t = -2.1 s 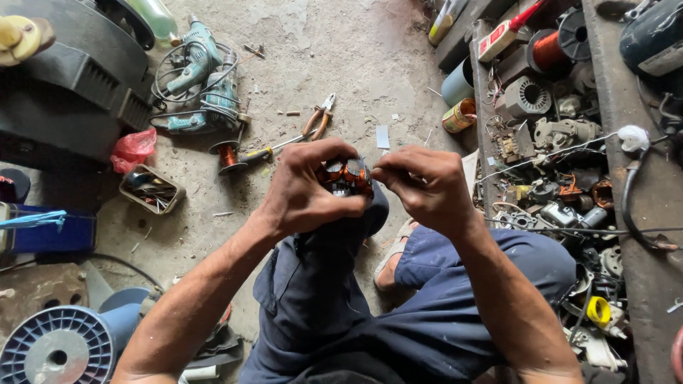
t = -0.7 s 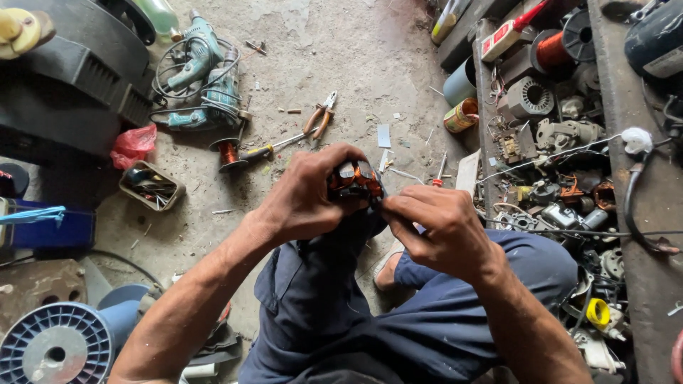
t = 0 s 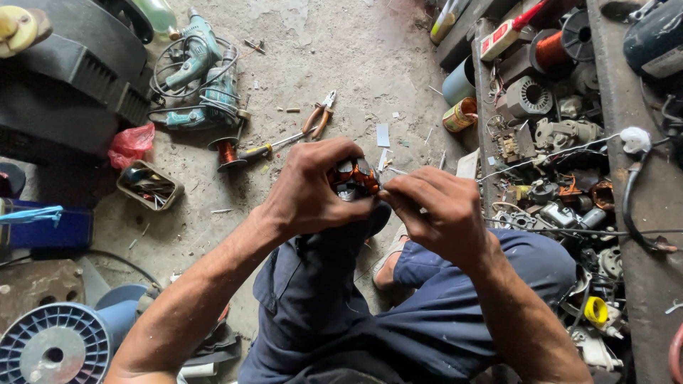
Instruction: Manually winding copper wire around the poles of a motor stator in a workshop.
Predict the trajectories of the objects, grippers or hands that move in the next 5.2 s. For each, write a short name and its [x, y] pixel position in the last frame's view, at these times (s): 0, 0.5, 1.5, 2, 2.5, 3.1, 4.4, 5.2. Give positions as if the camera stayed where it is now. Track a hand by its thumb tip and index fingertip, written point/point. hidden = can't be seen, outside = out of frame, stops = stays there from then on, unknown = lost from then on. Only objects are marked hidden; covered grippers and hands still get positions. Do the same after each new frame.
thin copper wire strand: [380, 191] [375, 176] [381, 199] [376, 177] [379, 198] [378, 184] [382, 204] [379, 177]
left hand: [375, 199]/[362, 169] [371, 205]/[371, 173] [367, 212]/[372, 171] [366, 213]/[374, 173] [362, 213]/[370, 171] [363, 210]/[372, 172] stops
right hand: [389, 183]/[388, 187] [377, 176]/[377, 179] [390, 195]/[382, 196] [379, 176]/[381, 179] [382, 203]/[373, 202] [383, 182]/[386, 182] [386, 202]/[383, 202] [383, 179]/[387, 183]

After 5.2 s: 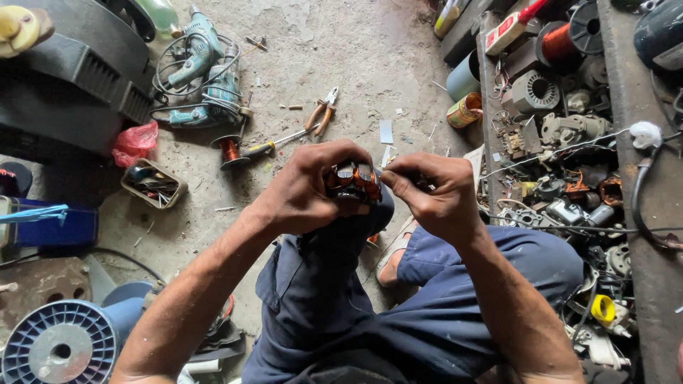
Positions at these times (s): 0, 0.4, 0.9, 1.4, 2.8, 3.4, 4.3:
thin copper wire strand: [381, 173] [378, 181] [385, 203] [381, 177] [381, 179] [382, 199] [381, 182]
right hand: [385, 175]/[389, 179] [380, 184]/[376, 184] [391, 203]/[387, 204] [382, 176]/[388, 182] [383, 178]/[389, 184] [384, 205]/[374, 200] [381, 183]/[381, 184]

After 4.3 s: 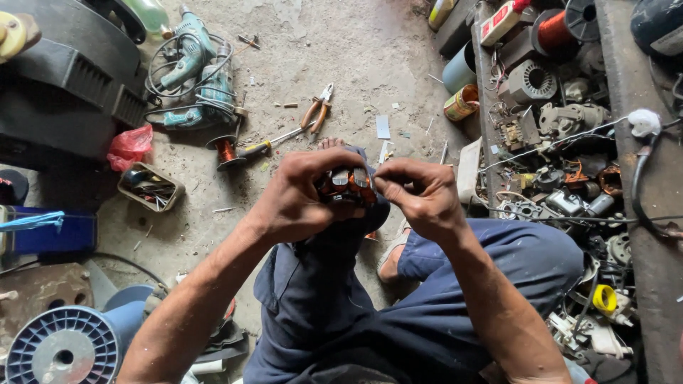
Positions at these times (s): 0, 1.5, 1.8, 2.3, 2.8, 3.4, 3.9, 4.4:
thin copper wire strand: [375, 179] [374, 183] [376, 205] [377, 177] [372, 180] [379, 208] [378, 171] [372, 196]
right hand: [375, 180]/[375, 181] [375, 187]/[368, 178] [380, 213]/[374, 215] [378, 177]/[379, 177] [374, 183]/[371, 176] [386, 218]/[380, 218] [379, 173]/[383, 174] [378, 206]/[367, 196]

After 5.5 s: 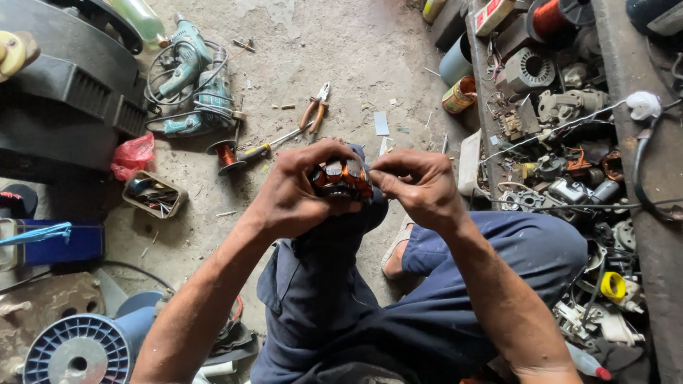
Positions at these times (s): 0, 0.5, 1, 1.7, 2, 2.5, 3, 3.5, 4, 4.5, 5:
thin copper wire strand: [369, 172] [374, 207] [374, 202] [368, 173] [374, 195] [376, 211] [374, 185] [363, 172] [372, 198] [378, 210] [375, 197]
right hand: [368, 173]/[371, 175] [379, 219]/[371, 216] [380, 198]/[375, 201] [364, 175]/[367, 179] [378, 201]/[365, 199] [383, 216]/[372, 218] [378, 177]/[379, 181] [360, 175]/[364, 178] [375, 203]/[363, 200] [386, 214]/[378, 220] [386, 191]/[380, 199]

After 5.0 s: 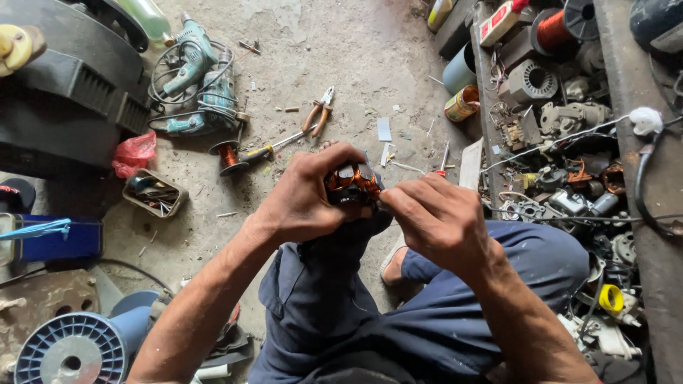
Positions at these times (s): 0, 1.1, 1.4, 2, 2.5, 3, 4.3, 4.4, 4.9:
motor stator with copper windings: [353, 186] [344, 187] [346, 186] [349, 184] [349, 184] [338, 189] [345, 233] [349, 234] [331, 192]
thin copper wire strand: [380, 197] [371, 179] [375, 183] [379, 206] [379, 196] [369, 189] [368, 219] [369, 215] [368, 199]
left hand: [371, 213]/[370, 174] [376, 214]/[368, 178] [360, 210]/[370, 169] [366, 201]/[359, 164] [368, 208]/[365, 167] [366, 210]/[356, 175] [350, 248]/[355, 247] [354, 241]/[356, 240] [353, 195]/[333, 168]
right hand: [391, 191]/[385, 199] [365, 181]/[367, 182] [376, 188]/[372, 189] [384, 213]/[375, 211] [392, 188]/[387, 193] [372, 185]/[371, 184] [375, 218]/[375, 224] [376, 216]/[373, 223] [374, 205]/[365, 201]

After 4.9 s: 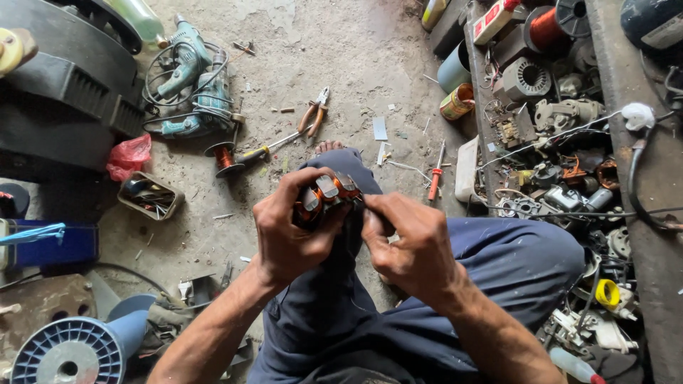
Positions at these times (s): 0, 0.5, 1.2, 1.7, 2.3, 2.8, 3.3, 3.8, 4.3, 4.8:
motor stator with copper windings: [324, 197] [317, 190] [271, 157] [315, 177] [320, 184] [319, 184] [316, 183] [311, 178] [306, 184] [305, 187]
thin copper wire strand: [362, 204] [359, 206] [412, 216] [390, 205] [355, 187] [353, 193] [346, 183] [343, 185] [344, 195] [336, 193]
left hand: [347, 200]/[327, 173] [334, 196]/[312, 165] [281, 154]/[252, 128] [335, 184]/[303, 153] [349, 198]/[314, 155] [341, 197]/[312, 167] [344, 186]/[307, 171] [328, 202]/[317, 162] [337, 201]/[315, 166] [332, 203]/[313, 169]
right hand: [367, 209]/[359, 206] [390, 247]/[376, 219] [528, 288]/[522, 271] [400, 234]/[402, 206] [355, 189]/[354, 173] [353, 196]/[351, 191] [356, 193]/[342, 190] [351, 192]/[341, 184] [351, 200]/[340, 194] [349, 200]/[334, 198]

